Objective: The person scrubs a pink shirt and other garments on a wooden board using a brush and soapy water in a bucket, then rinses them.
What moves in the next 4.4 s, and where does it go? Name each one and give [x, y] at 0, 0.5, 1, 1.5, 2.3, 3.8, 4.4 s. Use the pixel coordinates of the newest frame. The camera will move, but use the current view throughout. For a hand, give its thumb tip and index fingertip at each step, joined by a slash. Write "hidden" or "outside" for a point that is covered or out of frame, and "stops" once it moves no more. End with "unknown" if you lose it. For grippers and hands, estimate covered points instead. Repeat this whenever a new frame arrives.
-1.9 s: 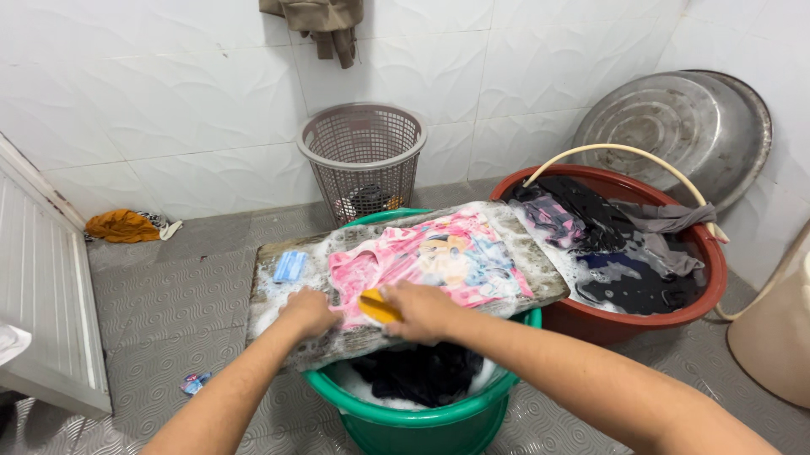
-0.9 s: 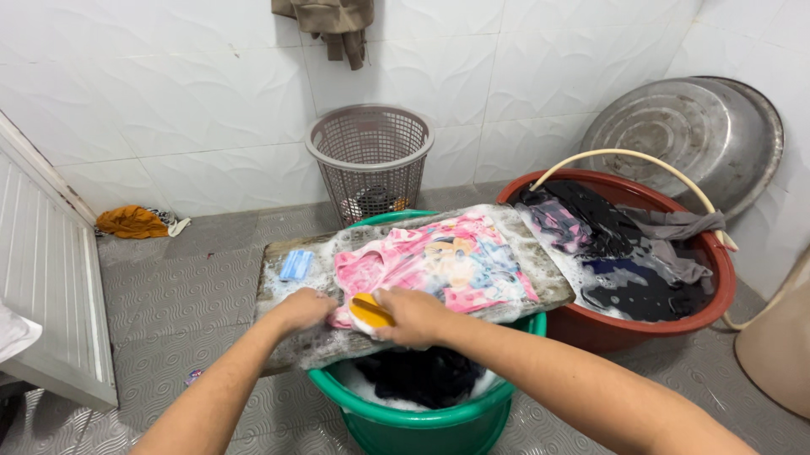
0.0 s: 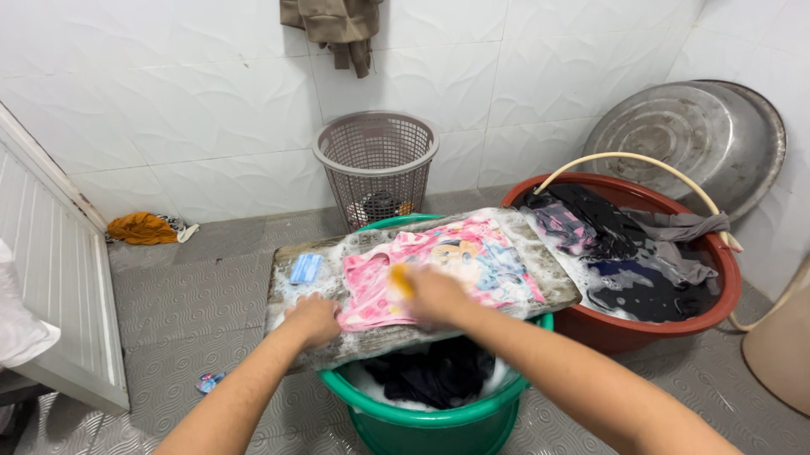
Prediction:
pink printed shirt: [437, 268] [423, 274] [420, 278] [429, 270] [425, 276] [429, 271] [422, 269]
yellow scrub brush: [404, 282] [441, 260] [436, 269] [378, 312] [513, 264] [423, 305] [472, 268]
left hand: [335, 325]/[340, 313] [331, 328]/[338, 318] [327, 326]/[335, 320] [330, 322]/[331, 315] [332, 316]/[326, 309] [417, 321]/[412, 323] [427, 322]/[429, 317]
right hand: [403, 304]/[403, 274] [447, 281]/[447, 244] [450, 290]/[441, 267] [392, 335]/[373, 297] [506, 290]/[506, 253] [433, 319]/[437, 291] [467, 284]/[483, 270]

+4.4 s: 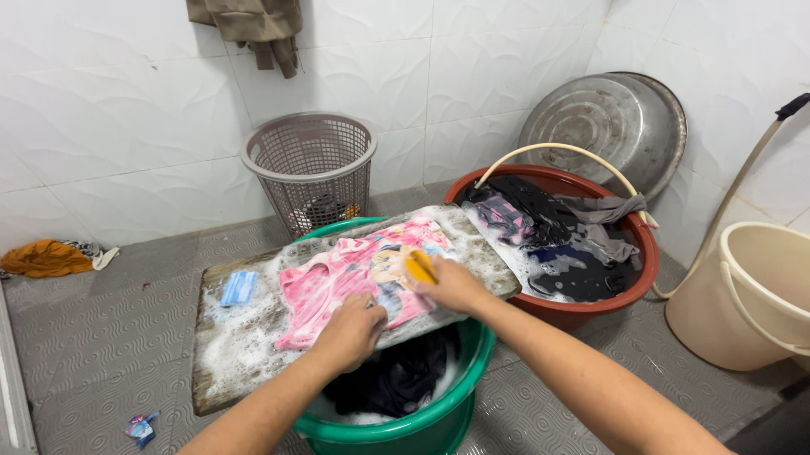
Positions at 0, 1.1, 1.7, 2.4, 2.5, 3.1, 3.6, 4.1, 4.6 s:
yellow scrub brush: [421, 269] [398, 288] [381, 309] [439, 257] [390, 293] [372, 315] [373, 314] [358, 296] [362, 290]
left hand: [378, 330]/[380, 325] [374, 336]/[352, 291] [372, 339]/[352, 292] [373, 340]/[349, 293] [374, 339]/[351, 293] [374, 343]/[345, 293] [373, 342]/[334, 288] [368, 345]/[326, 296] [368, 345]/[317, 299]
right hand: [417, 286]/[432, 270] [403, 312]/[411, 289] [395, 323]/[396, 290] [435, 280]/[445, 264] [392, 314]/[395, 291] [390, 332]/[391, 304] [378, 340]/[388, 313] [363, 318]/[371, 292] [367, 311]/[358, 282]

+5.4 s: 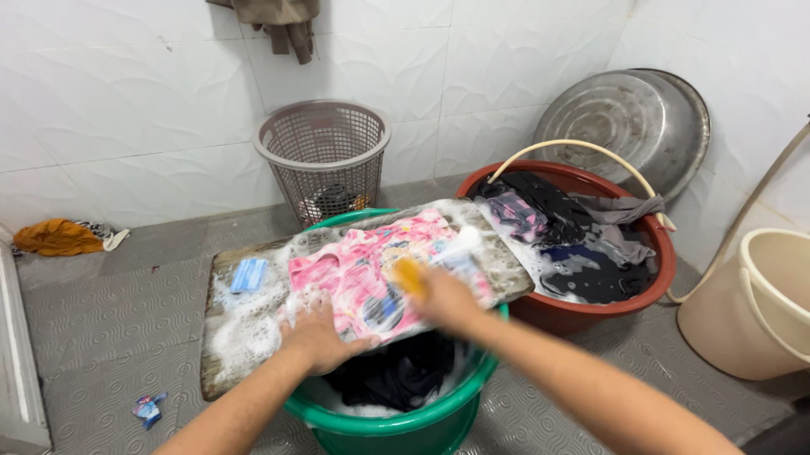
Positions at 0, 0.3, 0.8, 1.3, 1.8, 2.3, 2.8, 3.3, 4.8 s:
pink printed shirt: [383, 272] [378, 275] [384, 259] [374, 286] [434, 322] [395, 293] [390, 296] [390, 296] [393, 290]
yellow scrub brush: [410, 278] [452, 254] [501, 247] stops
left hand: [377, 342]/[324, 290] [371, 355]/[365, 303] [370, 271]/[362, 279] [337, 217]/[326, 228] [333, 274]/[337, 284] [360, 320]/[353, 299] [279, 290]/[278, 287] [337, 267]/[324, 259] [326, 246]/[326, 242]
right hand: [418, 303]/[426, 286] [447, 269]/[458, 257] [423, 262]/[435, 234] [466, 244]/[450, 236] [513, 229]/[490, 228] [441, 256]/[442, 253] [447, 251]/[452, 251] [433, 246]/[441, 244] [442, 222]/[440, 219]

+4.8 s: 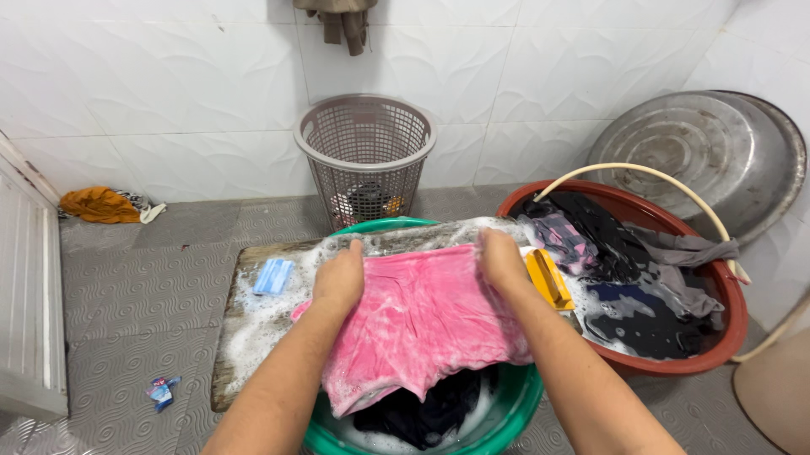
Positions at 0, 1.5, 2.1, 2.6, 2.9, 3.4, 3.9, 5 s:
yellow scrub brush: [548, 279] [381, 291] [469, 259] [469, 262] [468, 264] [469, 266] [470, 265] [429, 266]
left hand: [353, 261]/[354, 256] [379, 344]/[346, 293] [381, 347]/[343, 292] [379, 352]/[351, 289] [379, 352]/[351, 290] [378, 351]/[350, 290] [373, 340]/[351, 288] [371, 360]/[337, 296]
right hand: [484, 249]/[483, 245] [377, 315]/[373, 272] [462, 276]/[479, 252] [471, 290]/[486, 246] [471, 292]/[487, 251] [471, 293]/[487, 253] [470, 293]/[487, 255] [429, 295]/[433, 270]

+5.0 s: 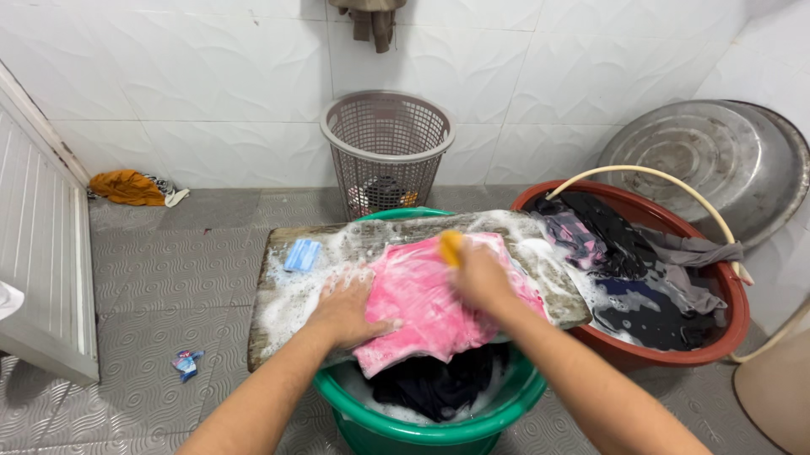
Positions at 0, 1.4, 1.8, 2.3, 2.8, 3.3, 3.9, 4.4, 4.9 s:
pink printed shirt: [430, 297] [445, 297] [444, 298] [447, 306] [457, 299] [457, 296] [461, 293] [463, 288] [448, 292]
yellow scrub brush: [452, 249] [518, 251] [504, 256] [433, 267] [442, 279] stops
left hand: [398, 329]/[366, 272] [399, 330]/[366, 275] [399, 331]/[366, 275] [412, 299]/[384, 258] [426, 293]/[404, 257] [428, 290]/[408, 252] stops
right hand: [452, 274]/[455, 252] [508, 270]/[524, 250] [501, 278]/[509, 253] [435, 282]/[448, 262] [509, 261]/[513, 256] [503, 245]/[501, 244] [522, 238]/[517, 237] [501, 241]/[492, 215] [465, 244]/[467, 221]

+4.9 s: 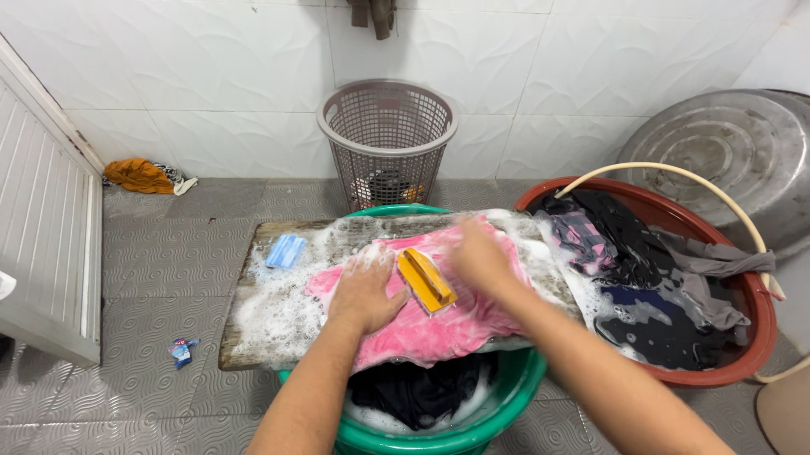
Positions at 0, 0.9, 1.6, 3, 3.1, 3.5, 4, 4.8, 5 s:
pink printed shirt: [430, 297] [433, 292] [446, 287] [426, 293] [428, 293] [427, 293] [426, 295] [425, 292] [433, 287]
yellow scrub brush: [427, 281] [491, 228] [650, 302] [471, 235] [422, 263] [440, 250] [428, 271] [453, 235] [404, 275]
left hand: [408, 292]/[390, 250] [407, 292]/[388, 251] [410, 291]/[391, 251] [392, 286]/[384, 253] stops
right hand: [453, 245]/[457, 220] [477, 251]/[490, 224] [629, 304]/[675, 311] [465, 247]/[478, 230] [415, 278]/[423, 253] [434, 261]/[449, 253] [424, 288]/[434, 257] [442, 250]/[459, 236] [404, 288]/[407, 253]

